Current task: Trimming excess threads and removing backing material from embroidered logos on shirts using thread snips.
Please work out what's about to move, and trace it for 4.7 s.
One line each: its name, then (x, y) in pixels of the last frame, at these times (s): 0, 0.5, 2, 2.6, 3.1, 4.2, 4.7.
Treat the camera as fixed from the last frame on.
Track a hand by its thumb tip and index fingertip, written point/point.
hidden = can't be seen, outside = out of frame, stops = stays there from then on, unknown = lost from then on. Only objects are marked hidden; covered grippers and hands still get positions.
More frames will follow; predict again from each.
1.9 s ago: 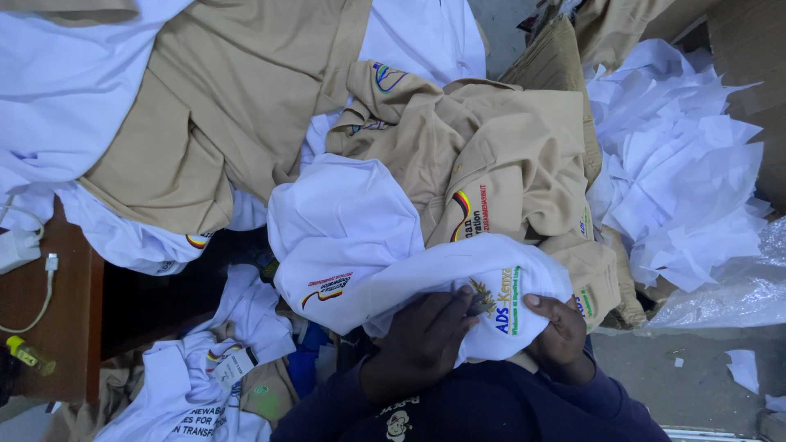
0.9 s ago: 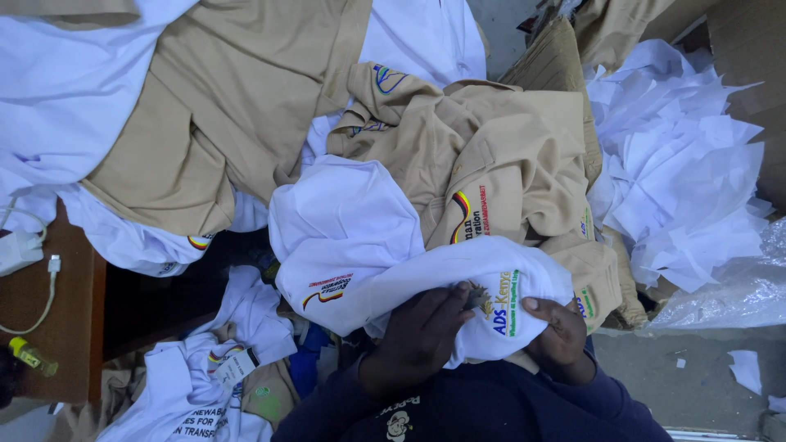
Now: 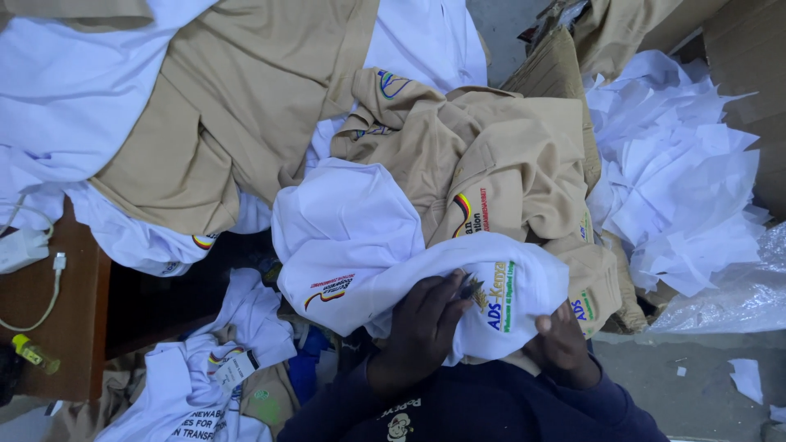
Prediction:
white embroidered polo shirt: (399, 262) (402, 262) (405, 262) (406, 262) (407, 262) (406, 245) (407, 245)
metal thread snips: (465, 291) (477, 309) (480, 308) (482, 306) (483, 303) (479, 290) (489, 294)
left hand: (467, 302)/(461, 276) (483, 319)/(476, 292) (485, 321)/(480, 295) (485, 317)/(485, 294) (485, 314)/(483, 289) (464, 291)/(483, 283) (458, 293)/(490, 283)
right hand: (533, 319)/(517, 260) (518, 305)/(514, 272) (520, 298)/(517, 265) (517, 302)/(514, 266) (517, 304)/(519, 262) (515, 299)/(505, 265) (515, 305)/(508, 277)

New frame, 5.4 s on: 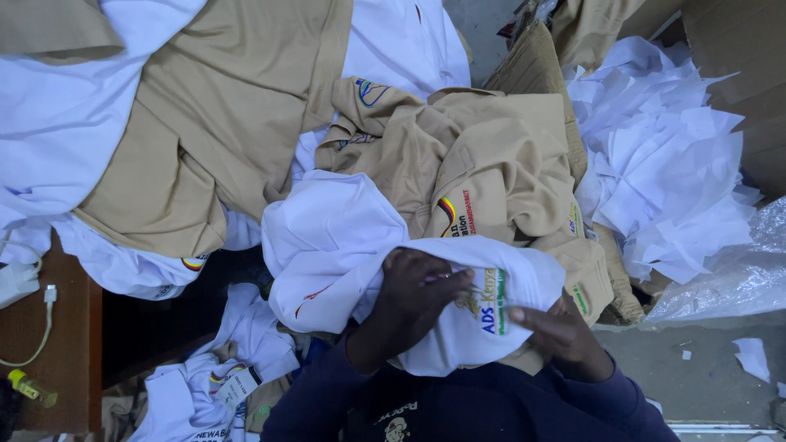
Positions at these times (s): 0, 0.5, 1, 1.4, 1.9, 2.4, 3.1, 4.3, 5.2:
white embroidered polo shirt: (387, 248) (390, 272) (405, 270) (404, 271) (390, 271) stops
metal thread snips: (452, 286) (405, 269) (354, 249) (349, 299) (450, 305) stops
left hand: (458, 294)/(468, 275) (443, 332)/(460, 300) (390, 249)/(401, 219) (370, 287)/(375, 252) (442, 317)/(442, 287) (444, 320)/(445, 289) (445, 319)/(450, 285) (443, 315)/(446, 287) (443, 319)/(443, 285)
right hand: (506, 317)/(495, 277) (511, 326)/(485, 272) (514, 324)/(482, 262) (515, 326)/(480, 262) (510, 314)/(491, 257) (511, 316)/(485, 263) (511, 313)/(482, 259) (508, 314)/(481, 261) (511, 316)/(485, 270)

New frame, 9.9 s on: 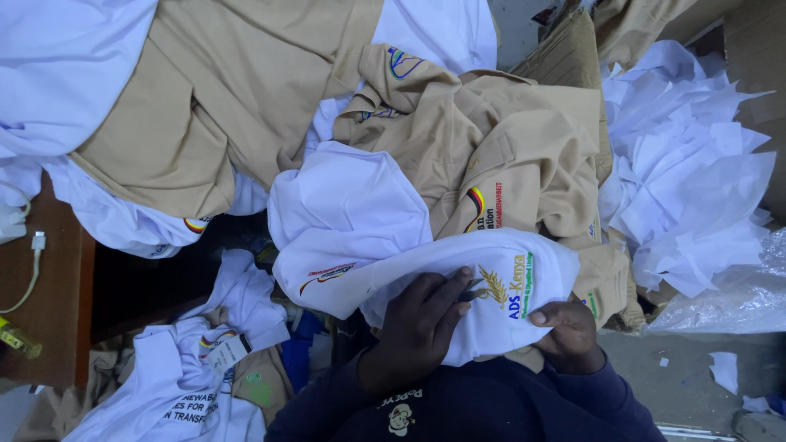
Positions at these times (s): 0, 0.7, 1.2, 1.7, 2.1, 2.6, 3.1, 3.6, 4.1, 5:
white embroidered polo shirt: (409, 254) (409, 254) (409, 254) (409, 255) (410, 254) (409, 253) (410, 254) (409, 250) (415, 246) (446, 248)
left hand: (463, 305)/(467, 270) (463, 304)/(466, 269) (465, 305)/(468, 270) (469, 303)/(468, 271) (474, 297)/(473, 274) (466, 299)/(464, 274) (462, 291)/(464, 268) (484, 317)/(508, 285) (468, 301)/(480, 262) (330, 241)/(336, 215)
right hand: (531, 317)/(507, 261) (533, 317)/(504, 261) (533, 318)/(504, 259) (531, 318)/(504, 259) (537, 315)/(503, 259) (540, 313)/(506, 257) (537, 314)/(509, 255) (528, 312)/(528, 283) (555, 267)/(527, 262) (661, 236)/(705, 229)

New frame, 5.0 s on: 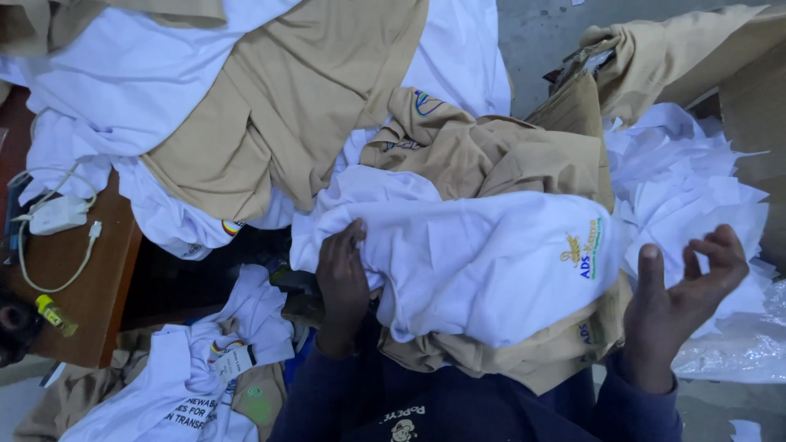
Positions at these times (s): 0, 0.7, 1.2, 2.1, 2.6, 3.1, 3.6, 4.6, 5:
white embroidered polo shirt: (454, 258) (462, 248) (469, 255) (472, 271) (474, 269) (464, 269) (465, 264) (491, 240) (491, 236)
metal thread snips: hidden (374, 259) (353, 262) hidden hidden (472, 318) (470, 316) (367, 208) (369, 174)
left hand: (352, 244)/(359, 222) (406, 267)/(374, 233) (389, 245)/(385, 253) (489, 389)/(509, 368) (477, 390)/(517, 376) (468, 322)/(480, 296) (482, 325)/(487, 285) (431, 281)/(444, 276) (394, 212)/(406, 207)
right hand: (645, 252)/(685, 247) (599, 258)/(598, 248) (524, 320)/(528, 281) (591, 306)/(534, 311) (512, 286)/(500, 281) (517, 305)/(505, 289) (520, 299)/(501, 282) (487, 342)/(487, 279) (500, 348)/(486, 283)

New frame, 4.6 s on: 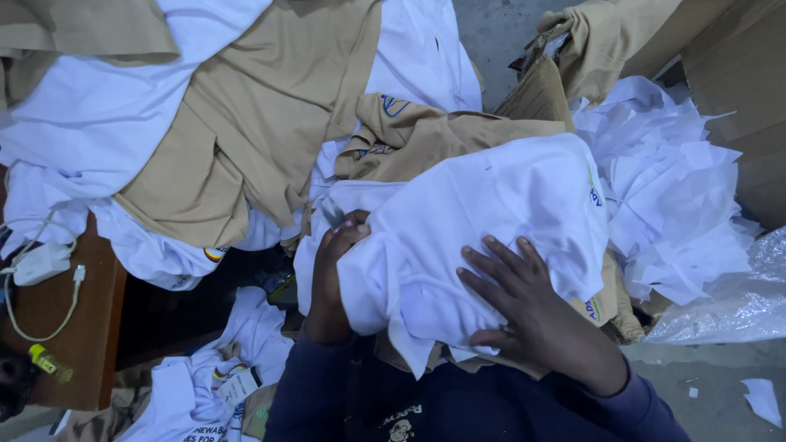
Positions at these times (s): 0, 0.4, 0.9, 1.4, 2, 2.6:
white embroidered polo shirt: (461, 239) (457, 236) (432, 214) (420, 209) (440, 217) (450, 267)
metal thread snips: (336, 222) (332, 190) (291, 217) (244, 248) (319, 315) (400, 387)
left hand: (407, 286)/(421, 280) (361, 223)/(373, 217) (434, 320)/(382, 281) (288, 230)/(286, 225) (327, 179)/(324, 177) (405, 375)/(421, 361)
right hand: (468, 340)/(460, 278) (479, 344)/(459, 282) (534, 155)/(554, 185) (527, 259)/(514, 187) (563, 172)/(532, 191) (575, 283)/(557, 258)

